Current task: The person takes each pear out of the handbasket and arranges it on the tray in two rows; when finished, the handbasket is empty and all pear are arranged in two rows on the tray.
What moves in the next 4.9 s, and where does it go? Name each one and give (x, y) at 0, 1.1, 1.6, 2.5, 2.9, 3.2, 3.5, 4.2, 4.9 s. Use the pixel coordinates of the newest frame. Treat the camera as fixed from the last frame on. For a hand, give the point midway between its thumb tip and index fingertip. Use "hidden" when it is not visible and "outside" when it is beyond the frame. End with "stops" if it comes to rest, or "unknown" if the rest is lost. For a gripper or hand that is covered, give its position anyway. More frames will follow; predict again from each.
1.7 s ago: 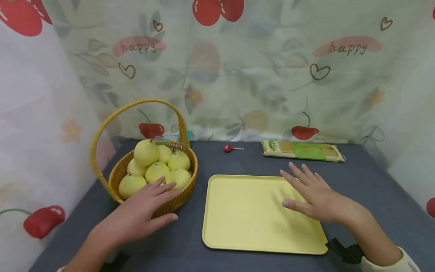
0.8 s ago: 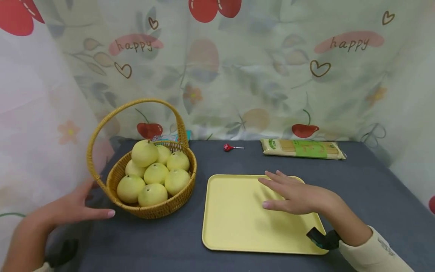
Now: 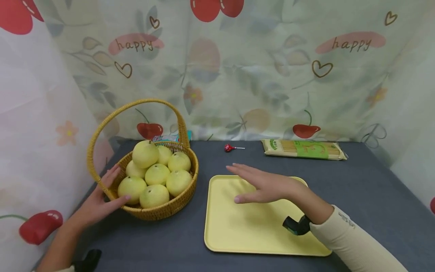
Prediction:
yellow-green pear: (145, 154) (145, 154) (144, 154) (144, 155) (160, 152) (168, 148) (176, 152) (202, 156) (215, 174)
right hand: (231, 182) (159, 151) (141, 146) (141, 154) (156, 147) (165, 142) (174, 144) (202, 148) (211, 167)

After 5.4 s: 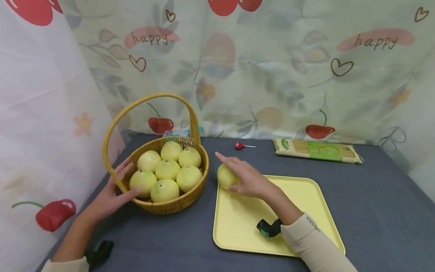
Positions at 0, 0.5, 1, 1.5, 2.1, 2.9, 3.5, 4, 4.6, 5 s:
yellow-green pear: (189, 178) (189, 178) (189, 178) (188, 178) (186, 173) (185, 169) (199, 161) (227, 155) (238, 151) (248, 154)
right hand: (222, 170) (219, 168) (190, 170) (182, 177) (182, 170) (181, 165) (198, 156) (224, 150) (237, 147) (246, 150)

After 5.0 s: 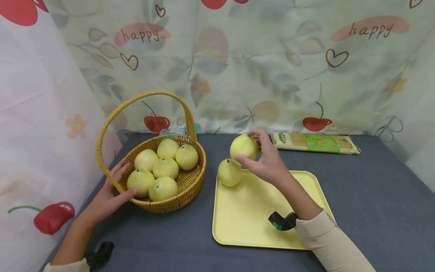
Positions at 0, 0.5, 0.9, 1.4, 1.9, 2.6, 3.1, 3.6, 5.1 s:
yellow-green pear: (244, 150) (253, 163) (254, 169) (249, 172) (249, 173) hidden hidden (252, 173) (252, 173)
right hand: (242, 146) (249, 157) (249, 164) (244, 168) (243, 168) (217, 167) (221, 168) (193, 165) (158, 183)

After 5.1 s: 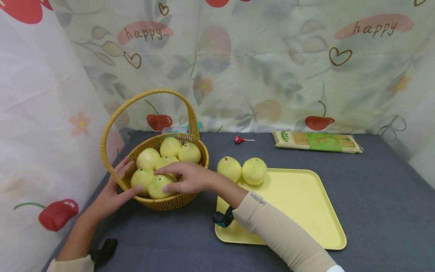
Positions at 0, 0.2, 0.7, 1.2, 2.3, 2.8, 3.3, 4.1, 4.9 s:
yellow-green pear: (162, 187) (162, 186) (173, 178) (185, 172) (227, 164) (256, 158) (274, 156) (281, 171) (281, 172)
right hand: (162, 180) (162, 178) (175, 171) (190, 163) (230, 155) (257, 151) (274, 148) (279, 162) (278, 165)

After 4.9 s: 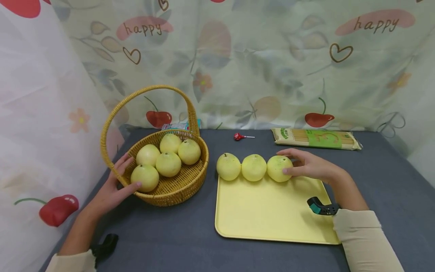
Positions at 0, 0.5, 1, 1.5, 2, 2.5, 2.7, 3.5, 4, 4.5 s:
yellow-green pear: (189, 152) (189, 152) (189, 152) (189, 152) (187, 151) (187, 151) (187, 151) (188, 152) (194, 149) (204, 149)
right hand: (278, 162) (266, 149) (203, 143) (184, 148) (183, 148) (181, 149) (181, 149) (184, 149) (191, 146) (201, 145)

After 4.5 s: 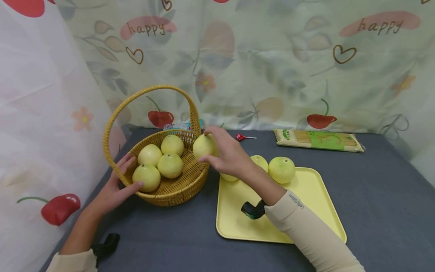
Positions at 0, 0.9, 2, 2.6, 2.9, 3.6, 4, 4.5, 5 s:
yellow-green pear: (206, 149) (242, 139) (304, 137) (312, 153) (310, 167) (308, 171) stops
right hand: (203, 145) (241, 137) (302, 135) (307, 147) (303, 161) (298, 166) (295, 164) (285, 154) (255, 152)

